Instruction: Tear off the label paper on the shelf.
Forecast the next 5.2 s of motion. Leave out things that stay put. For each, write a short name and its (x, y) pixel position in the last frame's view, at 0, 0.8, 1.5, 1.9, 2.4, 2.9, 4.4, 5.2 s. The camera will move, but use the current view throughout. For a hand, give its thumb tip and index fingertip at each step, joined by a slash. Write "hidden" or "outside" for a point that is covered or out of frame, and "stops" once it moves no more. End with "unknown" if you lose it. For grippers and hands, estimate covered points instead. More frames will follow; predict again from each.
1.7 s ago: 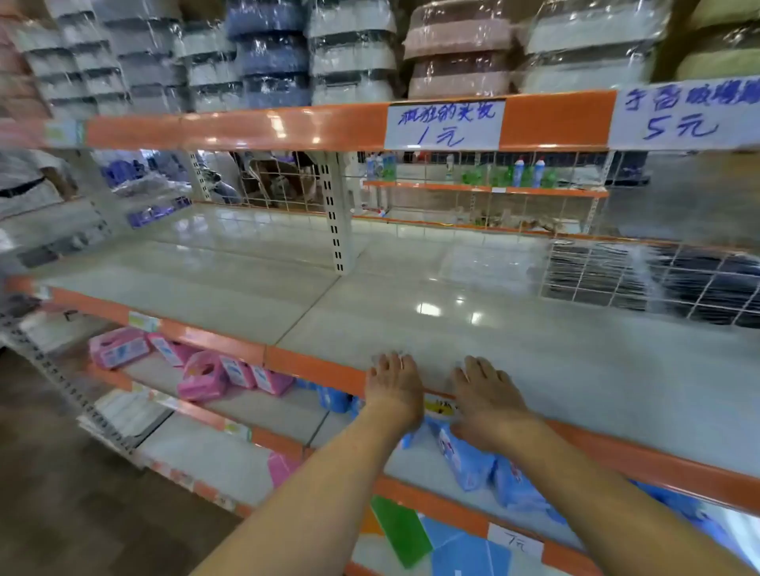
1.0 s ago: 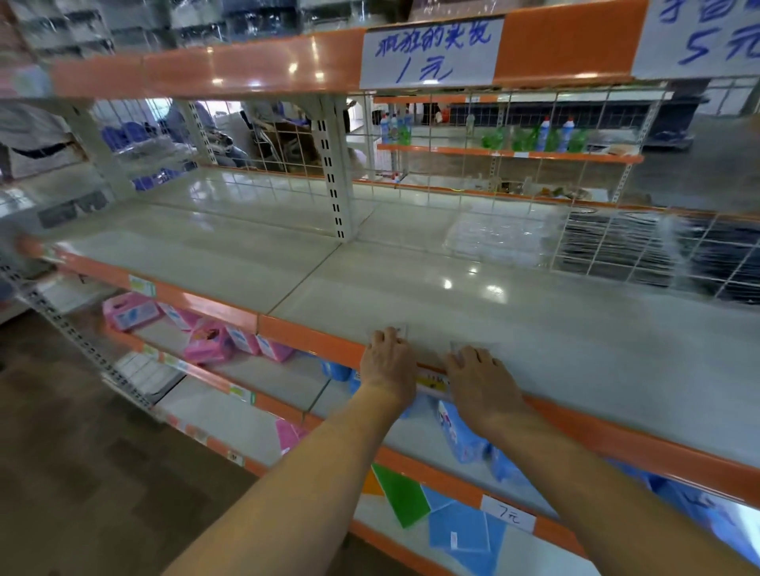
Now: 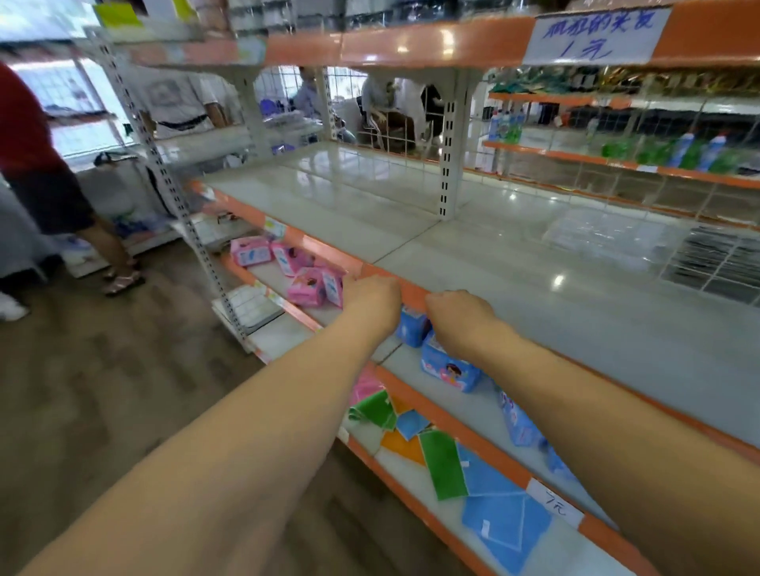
left hand: (379, 296)/(387, 287) (173, 273)/(185, 268) (135, 238)/(147, 236) (139, 206)/(149, 204) (138, 182)/(145, 177) (102, 161)/(112, 159) (124, 126)/(130, 128) (147, 121)/(158, 119)
right hand: (442, 315)/(433, 301) (221, 282)/(223, 274) (181, 233)/(178, 230) (179, 202)/(179, 200) (168, 176)/(169, 174) (128, 160)/(130, 160) (133, 129)/(138, 124) (149, 125)/(156, 124)

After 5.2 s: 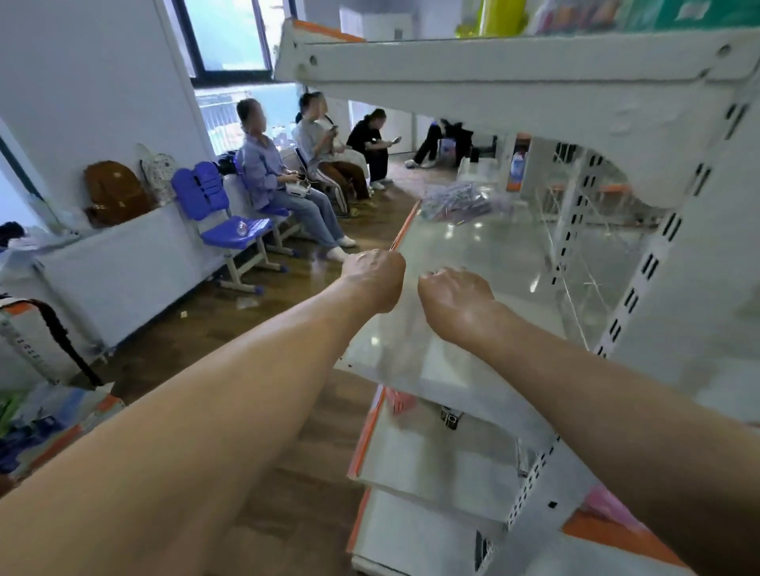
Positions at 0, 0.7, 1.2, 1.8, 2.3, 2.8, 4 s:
clear set square: hidden (410, 275) (421, 252) (433, 270) (461, 257) (457, 227) (452, 242)
purple-tinted clear set square: hidden hidden (436, 231) (449, 251) (466, 240) (462, 242) (469, 232)
left hand: (380, 277)/(392, 263) (401, 265)/(407, 266) (417, 242)/(417, 249) (438, 262)/(438, 264) (463, 258)/(462, 258) (463, 231)/(460, 225) (458, 242)/(467, 234)
right hand: (439, 294)/(429, 283) (457, 247)/(460, 255) (453, 232)/(454, 235) (480, 255)/(483, 249) (490, 255)/(494, 252) (474, 265)/(473, 265) (490, 234)/(508, 235)

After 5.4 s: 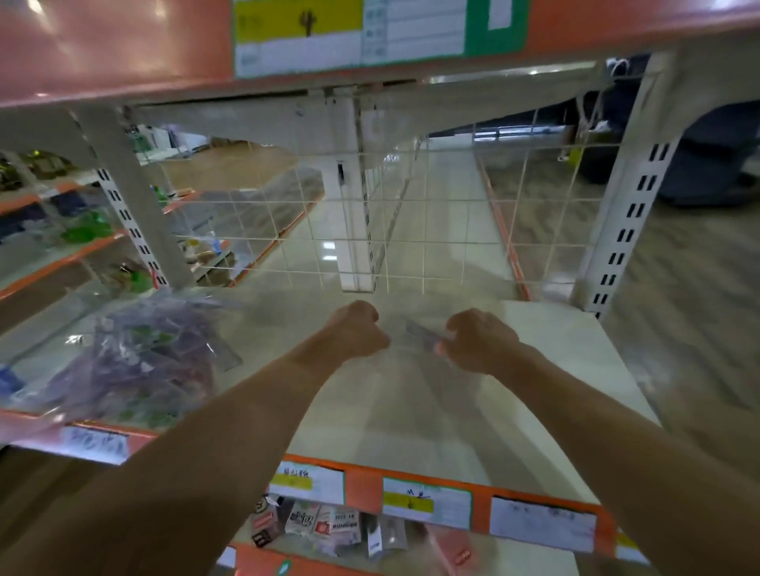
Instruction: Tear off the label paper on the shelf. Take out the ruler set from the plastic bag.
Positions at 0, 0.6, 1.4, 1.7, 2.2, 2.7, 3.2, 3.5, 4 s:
clear set square: (397, 333) (355, 318) (345, 311) hidden hidden hidden hidden hidden hidden
purple-tinted clear set square: (424, 336) (371, 315) (362, 306) (362, 309) stops
clear plastic bag of rulers: (140, 360) (140, 360) (140, 360) (140, 360) (140, 360) (140, 360) (154, 366) (156, 365) (129, 367)
left hand: (390, 340)/(379, 328) (344, 314)/(338, 313) (324, 307)/(319, 290) (297, 327)/(295, 310) (181, 367)/(186, 348) (97, 341)/(111, 333) (119, 323)/(140, 303) (131, 327)/(148, 314) (120, 295)/(131, 308)
right hand: (433, 337)/(452, 330) (378, 321)/(383, 317) (371, 302)/(373, 304) (347, 325)/(345, 321) (237, 351)/(240, 343) (163, 326)/(174, 324) (150, 340)/(162, 323) (163, 346)/(166, 325) (171, 305)/(183, 325)

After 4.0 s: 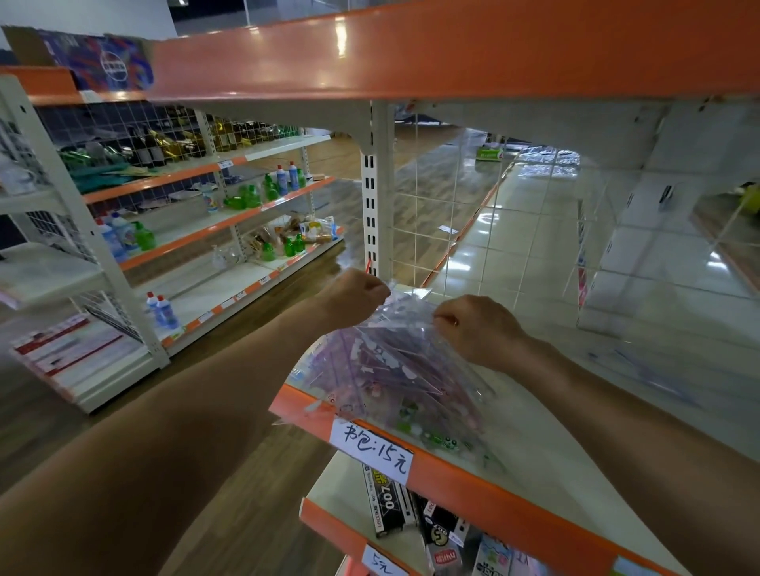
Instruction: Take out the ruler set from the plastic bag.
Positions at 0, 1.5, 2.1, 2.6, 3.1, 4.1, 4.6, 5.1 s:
green-patterned set square: hidden (396, 333) (432, 326) (571, 328) (575, 335) (661, 423) (645, 423) (650, 426)
clear set square: hidden (429, 378) (483, 394) (683, 389) (662, 375) hidden hidden hidden
clear plastic bag of rulers: (392, 368) (387, 382) (443, 375) stops
left hand: (385, 289)/(387, 304) (387, 322)/(397, 319) (427, 317)/(437, 325) (566, 331)/(577, 337) (560, 340)/(573, 339) (571, 364)/(588, 365) (606, 411)/(598, 413) (411, 338)/(421, 344)
right hand: (440, 313)/(445, 336) (451, 423)/(438, 396) (512, 406)/(505, 407) (706, 410)/(700, 423) (692, 374)/(692, 389) (694, 416)/(676, 415) (674, 431)/(661, 424) (501, 418)/(492, 414)

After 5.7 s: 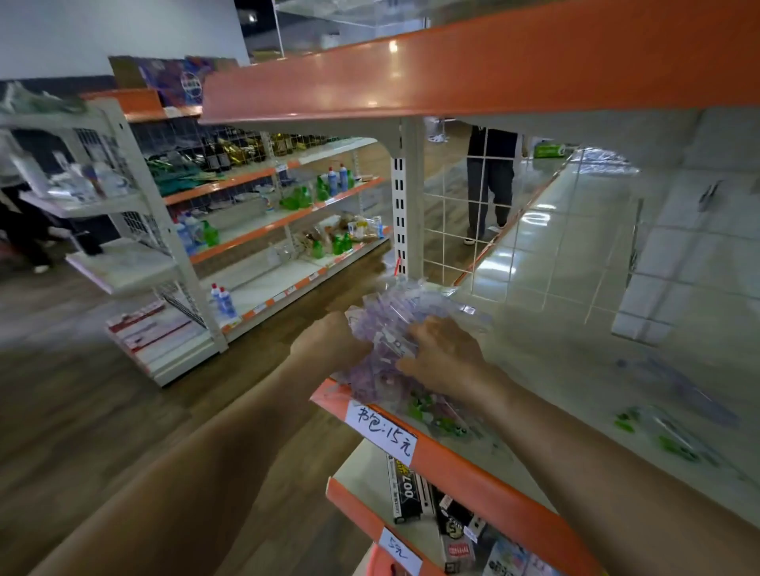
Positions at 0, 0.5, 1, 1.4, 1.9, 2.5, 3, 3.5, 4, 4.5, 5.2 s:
green-patterned set square: (665, 436) (665, 436) (665, 436) (665, 436) (665, 436) (665, 436) (665, 436) (677, 439) (668, 412) (684, 433) (684, 433)
blue-patterned set square: hidden hidden (411, 332) (456, 313) (585, 338) (751, 373) (714, 413) (688, 500) (688, 500) (647, 485) (612, 466)
clear set square: hidden hidden hidden hidden hidden (648, 366) (608, 355) (605, 353) (597, 355) (621, 360) (694, 375)
clear straight ruler: hidden hidden hidden (403, 299) (523, 351) (580, 368) (540, 357) (539, 358) (533, 361) (554, 365) (589, 384)
clear plastic bag of rulers: (398, 350) (399, 348) (397, 351) (449, 359) stops
left hand: (369, 339)/(348, 326) (366, 340)/(353, 342) (360, 320)/(359, 320) (429, 301)/(431, 307) (561, 326)/(569, 332) (618, 362)/(635, 349) (570, 341)/(587, 335) (568, 342)/(584, 336) (562, 346)/(578, 341) (589, 350)/(602, 344) (622, 360)/(637, 371)
right hand: (394, 356)/(410, 335) (394, 359)/(419, 357) (422, 362)/(434, 366) (471, 315)/(463, 320) (629, 382)/(619, 351) outside outside (748, 473)/(717, 453) (723, 427)/(693, 423) (729, 530)/(700, 493) outside

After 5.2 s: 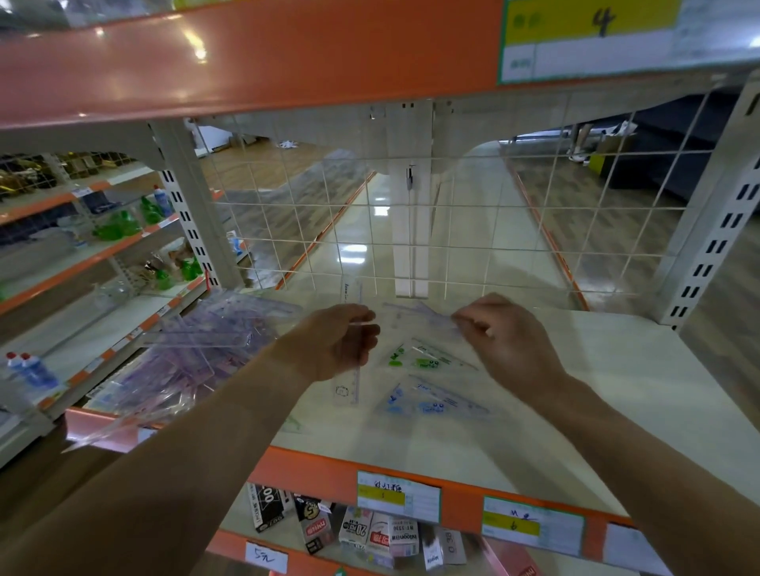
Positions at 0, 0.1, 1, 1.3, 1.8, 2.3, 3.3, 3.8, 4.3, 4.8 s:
clear set square: (410, 314) (438, 303) hidden hidden hidden hidden hidden hidden hidden hidden
clear straight ruler: (348, 342) (344, 343) (396, 304) (406, 302) (157, 343) (105, 360) (144, 335) (392, 303) (662, 382) (713, 411)
clear plastic bag of rulers: (190, 360) (190, 360) (190, 360) (190, 360) (190, 360) (195, 367) (242, 361) (222, 355) stops
left hand: (369, 316)/(377, 322) (360, 317)/(366, 319) (396, 310)/(401, 302) (421, 305)/(423, 309) (187, 345)/(196, 345) (125, 364)/(135, 365) (166, 339)/(177, 335) (403, 290)/(412, 288) (622, 344)/(633, 352) (615, 341)/(624, 348)
right hand: (457, 315)/(451, 319) (474, 304)/(467, 310) (412, 331)/(413, 304) (430, 323)/(420, 306) (260, 335)/(257, 338) (217, 339)/(212, 334) (251, 319)/(255, 333) (400, 317)/(417, 344) (651, 384)/(675, 403) (681, 387)/(722, 390)

